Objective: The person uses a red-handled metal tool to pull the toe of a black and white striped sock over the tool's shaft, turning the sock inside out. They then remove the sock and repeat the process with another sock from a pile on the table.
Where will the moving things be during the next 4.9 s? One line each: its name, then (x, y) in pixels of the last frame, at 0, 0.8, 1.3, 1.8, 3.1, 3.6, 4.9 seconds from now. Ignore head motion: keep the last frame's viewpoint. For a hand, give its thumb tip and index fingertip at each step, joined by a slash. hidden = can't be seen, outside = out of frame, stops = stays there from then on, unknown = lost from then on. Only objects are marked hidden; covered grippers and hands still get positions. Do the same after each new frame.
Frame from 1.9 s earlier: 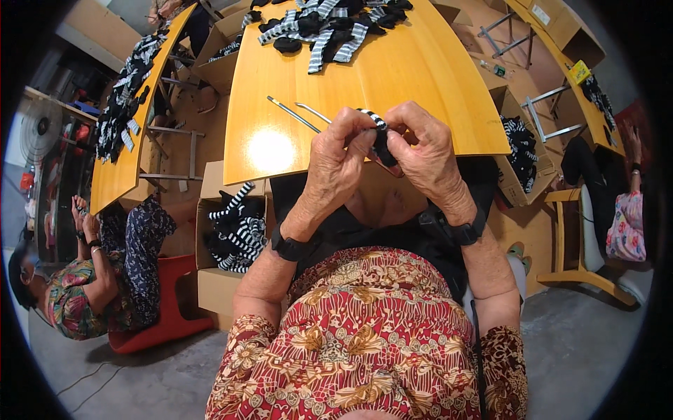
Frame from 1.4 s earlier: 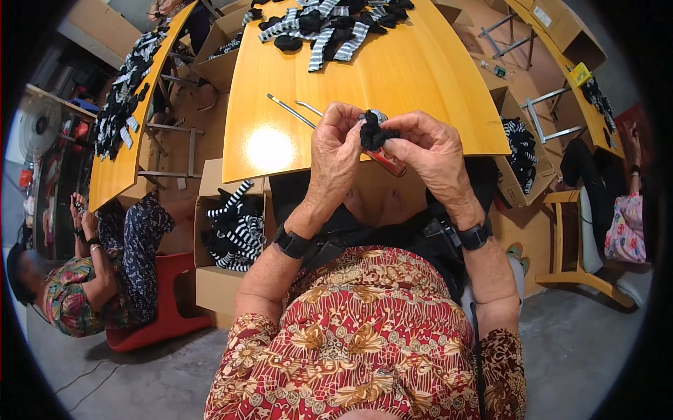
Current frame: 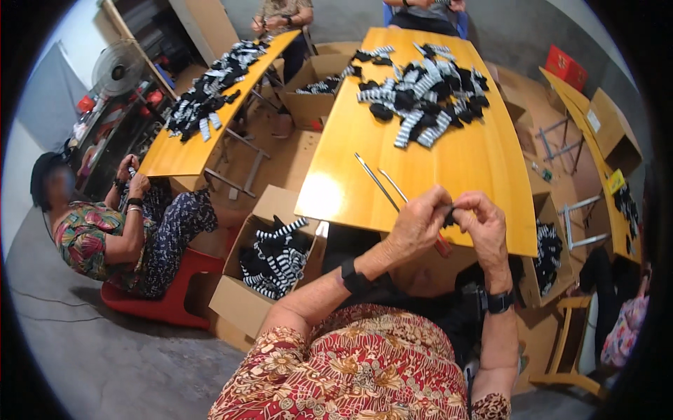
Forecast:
black and white striped sock: (450, 216) (455, 210) (449, 221) (452, 221) (472, 215) (443, 216) (392, 198)
red-handled screwdriver: (405, 199) (405, 199) (405, 199) (405, 199) (405, 199) (405, 199) (414, 211)
left hand: (446, 207)/(446, 204) (452, 213)/(449, 193) (443, 230)/(449, 224) (445, 222)/(444, 216) (449, 203)/(440, 180) (435, 183)/(451, 180) (381, 177)/(392, 175)
right hand: (458, 213)/(459, 210) (466, 216)/(466, 216) (455, 230)/(456, 237) (457, 225)/(461, 220) (478, 221)/(480, 210) (453, 222)/(454, 212) (429, 238)/(428, 216)

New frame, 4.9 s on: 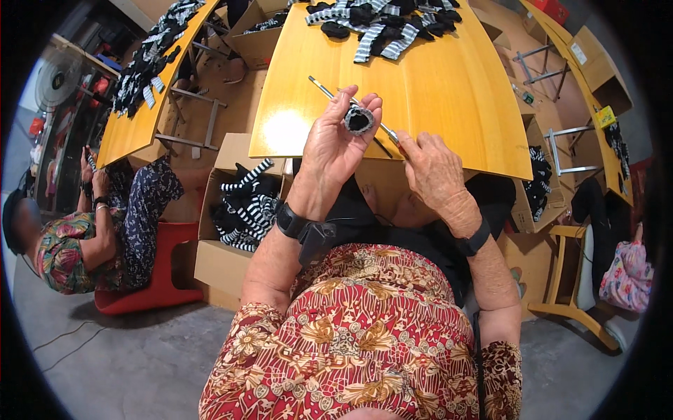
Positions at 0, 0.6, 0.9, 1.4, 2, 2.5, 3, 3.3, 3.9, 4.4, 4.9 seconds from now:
black and white striped sock: (357, 119) (339, 102) (344, 103) (348, 82) (352, 60) (338, 57) (342, 52) (356, 57) (315, 39) (335, 61) (344, 58)
red-handled screwdriver: (387, 131) (399, 169) (399, 169) (399, 151) (398, 147) (381, 137) (399, 130) (401, 132) (379, 115) (392, 128) (387, 132)
left hand: (340, 95)/(355, 93) (316, 81)/(331, 77) (321, 82)/(332, 76) (333, 55)/(355, 48) (326, 43)/(361, 37) (322, 44)/(348, 44) (288, 31)/(347, 15) (343, 28)/(375, 28) (314, 27)/(347, 32) (295, 10)/outside (301, 15)/(339, 16)
right hand: (408, 161)/(404, 136) (434, 226)/(431, 190) (429, 218)/(428, 186) (428, 211)/(429, 178) (417, 202)/(417, 167) (404, 185)/(402, 150) (425, 182)/(425, 147) (420, 186)/(422, 151) (414, 167)/(404, 135) (444, 177)/(416, 156) (414, 194)/(414, 153)

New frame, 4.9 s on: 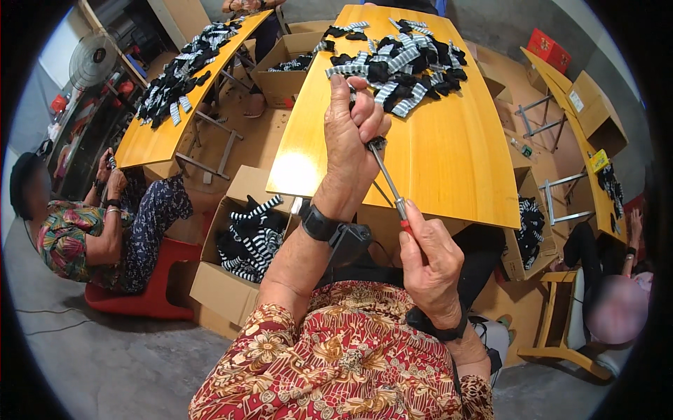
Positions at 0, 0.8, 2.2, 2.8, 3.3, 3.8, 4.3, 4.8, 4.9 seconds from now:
black and white striped sock: (363, 119) (350, 125) (379, 149) (371, 153) (380, 167) (391, 179) (396, 181) (407, 189) (408, 191)
red-handled screwdriver: (390, 183) (398, 197) (410, 202) (444, 202) (408, 163) (394, 170) stops
left hand: (333, 76)/(363, 82) (327, 101)/(341, 87) (383, 152)/(393, 118) (369, 132)/(384, 121) (362, 142)/(375, 148) (378, 148)/(386, 156) (399, 171)/(393, 168) (411, 201)/(401, 186) (410, 201)/(402, 189)
right hand: (409, 235)/(411, 202) (423, 246)/(421, 219) (428, 241)/(424, 215) (457, 243)/(457, 227) (421, 188)/(420, 175) (410, 185)/(405, 169) (431, 185)/(423, 179) (424, 187)/(422, 184) (425, 190)/(421, 187)

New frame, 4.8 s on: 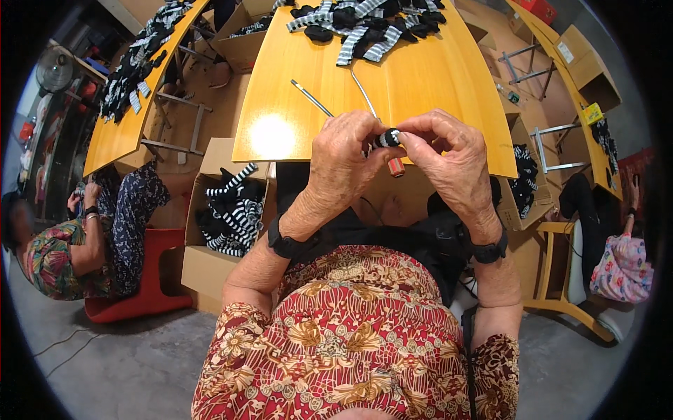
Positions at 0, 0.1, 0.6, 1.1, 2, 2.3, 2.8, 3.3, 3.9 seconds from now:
black and white striped sock: (387, 139) (389, 141) (390, 138) (302, 157) (256, 150) (246, 148) (270, 136) (276, 142) (290, 152)
thin black metal rod: (324, 109) (324, 109) (324, 109) (327, 115) (270, 79) (270, 144) (290, 138) (308, 134) (332, 143)
left hand: (394, 152)/(380, 137) (393, 153)/(381, 139) (397, 151)/(396, 131) (314, 160)/(316, 144) (262, 156)/(263, 136) (247, 155)/(248, 135) (278, 151)/(266, 135) (283, 152)/(275, 127) (307, 158)/(300, 137)
right hand: (408, 136)/(405, 132) (410, 139)/(404, 135) (423, 136)/(415, 128) (355, 126)/(344, 119) (297, 87)/(282, 78) (353, 153)/(298, 134) (354, 160)/(312, 129) (393, 159)/(346, 128) (389, 167)/(351, 142)

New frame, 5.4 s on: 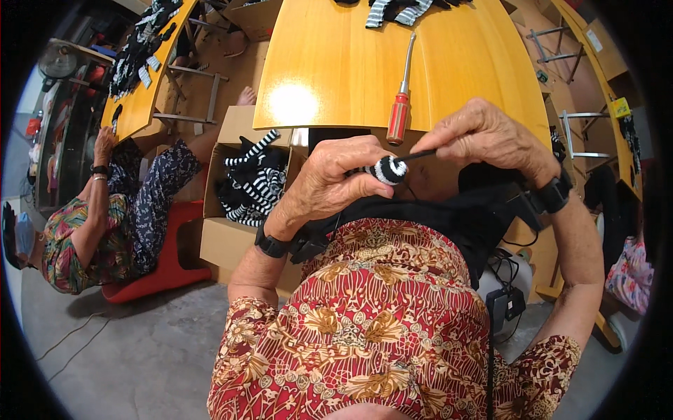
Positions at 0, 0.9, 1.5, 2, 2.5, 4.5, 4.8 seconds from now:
black and white striped sock: (386, 170) (377, 150) (377, 152) (364, 125) (355, 165) (307, 134) (317, 113)
thin black metal rod: (444, 149) (454, 146) (444, 151) (411, 163) (435, 155) (341, 81) (341, 81)
left hand: (396, 206)/(396, 173) (366, 151)/(388, 142) (364, 147)/(384, 144) (354, 132)/(371, 119) (354, 173)/(369, 170) (291, 112)/(313, 111) (295, 93)/(314, 86)
right hand: (445, 157)/(421, 148) (478, 160)/(451, 140) (469, 160)/(441, 142) (415, 168)/(394, 153) (459, 159)/(419, 145) (372, 98)/(368, 79) (423, 113)/(421, 85)

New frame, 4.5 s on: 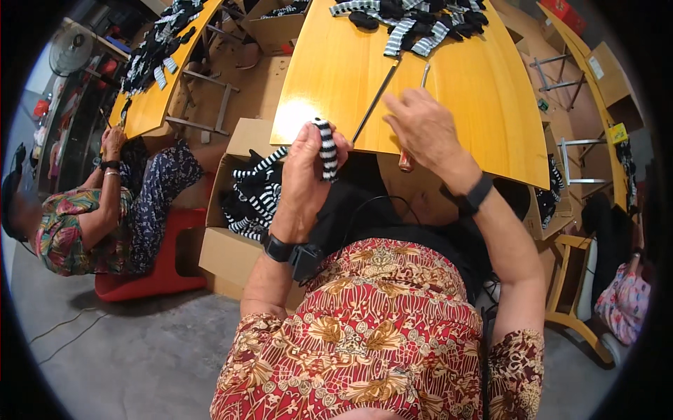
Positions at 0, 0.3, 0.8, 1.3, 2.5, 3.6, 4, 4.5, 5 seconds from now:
black and white striped sock: (327, 149) (337, 130) (340, 112) (342, 115) (369, 87) (368, 95) (367, 98) (361, 85) (353, 94)
red-handled screwdriver: (415, 118) (420, 117) (406, 190) (407, 191) (420, 170) (414, 160) (413, 163) (405, 152) (403, 153)
left hand: (315, 127)/(335, 128) (319, 109)/(336, 105) (311, 93)/(335, 93) (313, 95)/(332, 97) (336, 60)/(364, 57) (303, 52)/(362, 36) (347, 51)/(375, 36) (362, 53)/(400, 45) (293, 57)/(326, 25)
right hand: (388, 121)/(386, 104) (433, 139)/(433, 113) (436, 236)/(433, 201) (431, 233)/(428, 200) (437, 219)/(439, 190) (436, 211)/(433, 181) (435, 211)/(428, 180) (423, 196)/(418, 165) (433, 202)/(423, 169)

